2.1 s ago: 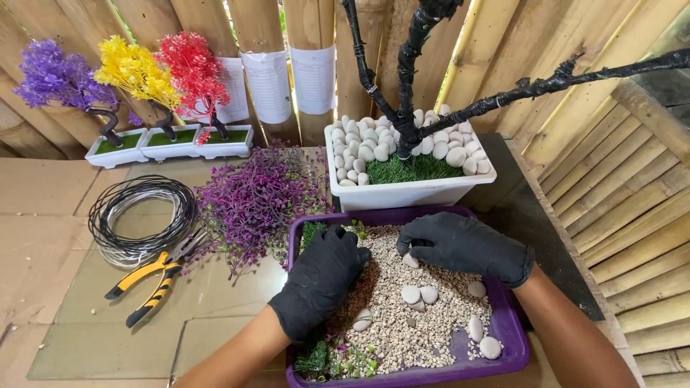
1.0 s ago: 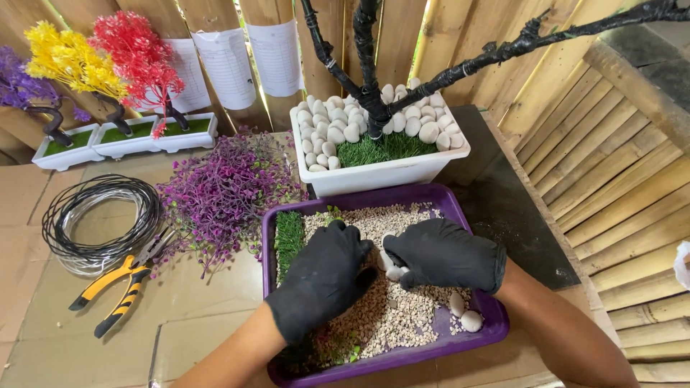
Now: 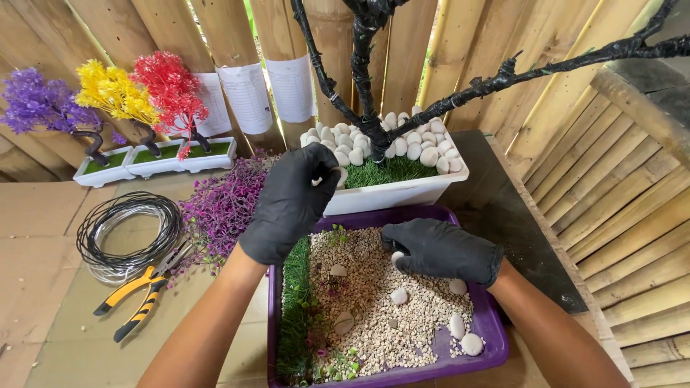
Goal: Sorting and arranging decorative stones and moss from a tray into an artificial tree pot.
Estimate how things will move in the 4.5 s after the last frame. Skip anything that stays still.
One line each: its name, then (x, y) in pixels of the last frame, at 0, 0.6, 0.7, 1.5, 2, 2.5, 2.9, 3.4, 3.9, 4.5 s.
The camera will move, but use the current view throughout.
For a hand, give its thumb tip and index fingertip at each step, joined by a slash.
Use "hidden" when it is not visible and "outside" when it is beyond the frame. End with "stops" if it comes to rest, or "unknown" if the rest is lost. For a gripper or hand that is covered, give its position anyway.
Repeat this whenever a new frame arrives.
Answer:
left hand: (339, 174)/(336, 173) (406, 169)/(407, 165) (418, 170)/(423, 164) (425, 174)/(431, 161) (412, 182)/(413, 154) (407, 172)/(430, 159) (404, 173)/(422, 165) (419, 174)/(417, 148) (421, 178)/(420, 160) (432, 174)/(433, 155)
right hand: (390, 266)/(380, 233) (441, 158)/(447, 142) (445, 150)/(457, 139) (434, 150)/(452, 146) (424, 169)/(439, 147) (445, 162)/(426, 152) (429, 164)/(433, 162) (419, 172)/(436, 139) (425, 164)/(440, 146) (435, 168)/(440, 156)

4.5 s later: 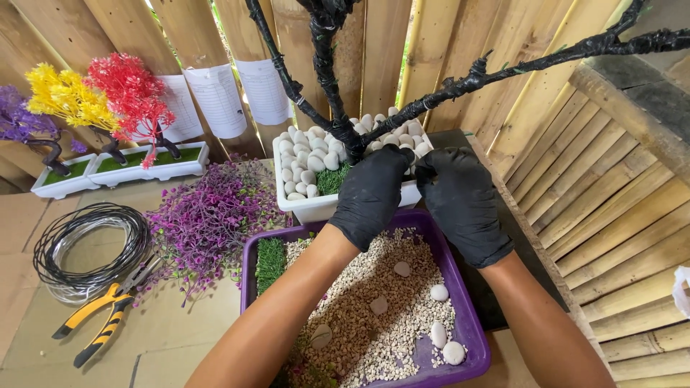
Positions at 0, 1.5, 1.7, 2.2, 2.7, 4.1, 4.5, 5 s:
round white pebble: (439, 292) (439, 292) (439, 292) (439, 292) (439, 292) (442, 289) (412, 167) (397, 177)
left hand: (411, 178)/(412, 158) (402, 175)/(410, 152) (401, 175)/(409, 148) (406, 176)/(410, 159) (409, 185)/(409, 167) (351, 269)/(354, 280) (350, 278)/(350, 279) (347, 276)/(350, 272)
right hand: (414, 172)/(419, 160) (430, 169)/(427, 157) (433, 171)/(430, 160) (427, 170)/(419, 163) (431, 184)/(427, 168) (437, 293)/(431, 277) (400, 170)/(402, 162) (414, 172)/(382, 170)

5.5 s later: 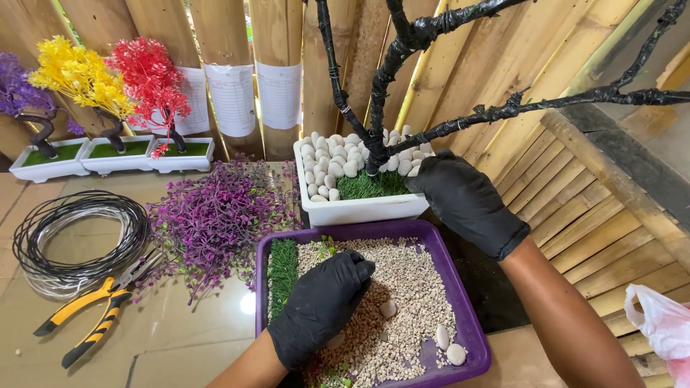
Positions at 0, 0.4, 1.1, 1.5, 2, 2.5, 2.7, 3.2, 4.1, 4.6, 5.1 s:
small oval white pebble: hidden hidden hidden (353, 272) (366, 260) (366, 246) (361, 233) hidden hidden hidden hidden
left hand: (366, 277)/(368, 276) (368, 278)/(367, 278) (364, 275)/(371, 262) (362, 282)/(352, 220) (376, 287)/(358, 221) (367, 251)/(375, 226) (368, 241)/(375, 222) (339, 163)/(338, 160) (334, 176)/(323, 161) (360, 181)/(350, 163) (388, 307)/(387, 308)
right hand: (429, 189)/(406, 187) (428, 187)/(408, 189) (447, 176)/(414, 160) (365, 275)/(364, 266) (365, 270)/(364, 260) (366, 245)/(369, 239) (368, 231)/(371, 220) (398, 208)/(394, 203) (408, 213)/(403, 203) (406, 221)/(402, 214) (443, 335)/(432, 325)

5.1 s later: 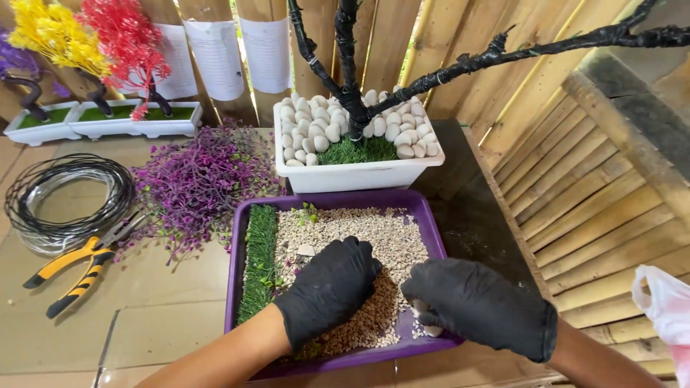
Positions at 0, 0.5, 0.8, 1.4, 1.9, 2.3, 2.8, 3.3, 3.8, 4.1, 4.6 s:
oblong white pebble: (420, 306) hidden hidden hidden hidden hidden hidden hidden (357, 211) (355, 214) (345, 200)
large round white pebble: (433, 328) (438, 325) (439, 326) (417, 305) (387, 253) (360, 214) (362, 217) (365, 219) (368, 213) (368, 216) (376, 206)
veined oval pebble: (308, 302) (308, 302) (308, 302) (308, 302) (314, 290) (319, 279) (325, 266) (330, 147) (321, 143) stops
left hand: (366, 276)/(365, 276) (357, 287)/(362, 284) (313, 243)/(307, 260) (302, 269)/(296, 271) (296, 305)/(303, 305) (290, 302)/(298, 305) (328, 264)/(311, 284) (329, 135)/(330, 132) (319, 198)/(334, 206) (353, 219)/(351, 213) (353, 206)/(349, 206)
right hand: (416, 305)/(405, 294) (433, 323)/(419, 317) (450, 316)/(427, 324) (403, 307)/(409, 310) (381, 257)/(371, 250) (358, 212)/(338, 207) (362, 212)/(345, 204) (356, 216)/(355, 207) (365, 209)/(362, 198) (366, 213)/(360, 197) (375, 203)/(371, 188)

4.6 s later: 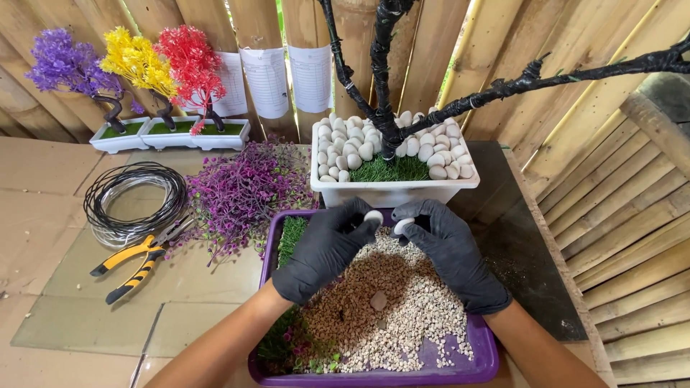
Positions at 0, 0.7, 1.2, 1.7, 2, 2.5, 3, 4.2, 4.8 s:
oblong white pebble: (373, 218) hidden hidden hidden (354, 167) stops
large round white pebble: (404, 226) (397, 234) (395, 238) (395, 239) (396, 230) (426, 195) (423, 166) (423, 159) (424, 158)
left hand: (380, 224)/(377, 224) (371, 163)/(355, 155) (368, 159)/(351, 146) (369, 156)/(351, 140) (341, 161)/(339, 139) (342, 247)/(353, 239) (327, 262)/(355, 253) (347, 261)/(353, 241) (344, 260)/(350, 248)
right hand: (404, 223)/(401, 207) (393, 228)/(392, 218) (390, 235)/(390, 224) (390, 234)/(390, 222) (395, 228)/(392, 215) (427, 197)/(425, 179) (425, 160)/(419, 154) (423, 148)/(429, 147) (421, 151)/(415, 146)

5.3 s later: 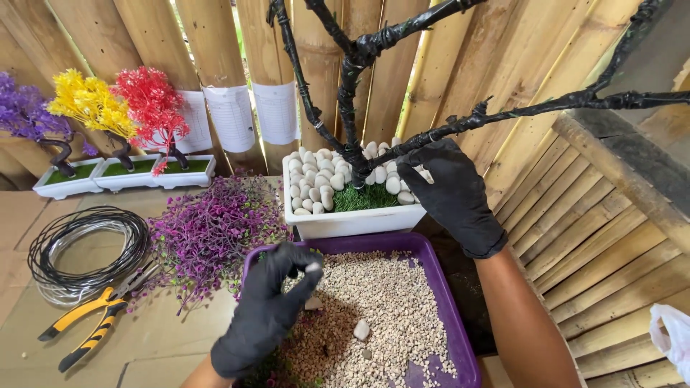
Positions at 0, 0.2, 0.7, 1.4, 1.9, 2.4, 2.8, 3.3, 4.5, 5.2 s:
angular white pebble: (361, 330) (361, 330) (361, 330) (361, 330) (361, 330) (361, 329) (385, 268) (414, 197) (381, 195) hidden
left hand: (320, 269)/(319, 272) (336, 217)/(336, 209) (379, 196)/(381, 190) (398, 186)/(405, 183) (396, 192)/(404, 191) (313, 303)/(309, 308) (306, 301)/(306, 309) (301, 290)/(300, 300) (297, 289)/(296, 293) (295, 289)/(298, 293)
right hand: (403, 165)/(404, 161) (397, 165)/(404, 158) (405, 179)/(406, 170) (414, 165)/(414, 157) (413, 175)/(418, 162) (360, 344)/(367, 335) (358, 338)/(361, 331) (400, 199)/(397, 198) (372, 192)/(366, 181) (374, 201)/(364, 198)

